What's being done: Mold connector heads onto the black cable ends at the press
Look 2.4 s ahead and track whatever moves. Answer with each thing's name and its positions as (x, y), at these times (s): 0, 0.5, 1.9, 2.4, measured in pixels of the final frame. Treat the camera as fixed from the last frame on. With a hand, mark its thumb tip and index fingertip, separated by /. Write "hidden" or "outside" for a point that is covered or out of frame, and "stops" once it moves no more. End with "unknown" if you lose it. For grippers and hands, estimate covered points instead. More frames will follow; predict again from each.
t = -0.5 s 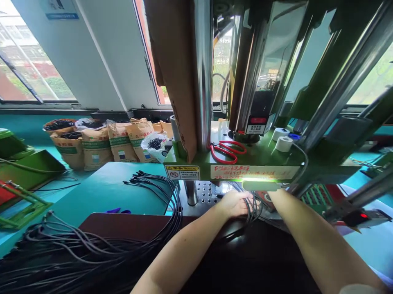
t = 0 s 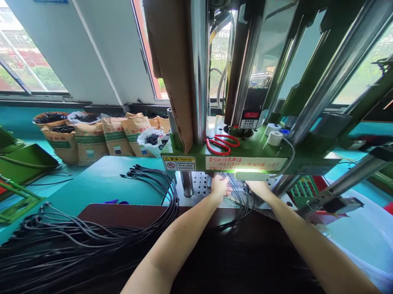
left hand: (227, 178)/(228, 178) (217, 180)/(219, 177) (232, 179)/(233, 178) (233, 178)/(233, 174)
right hand: (242, 174)/(244, 173) (246, 175)/(241, 173) (230, 174)/(229, 173) (234, 178)/(234, 178)

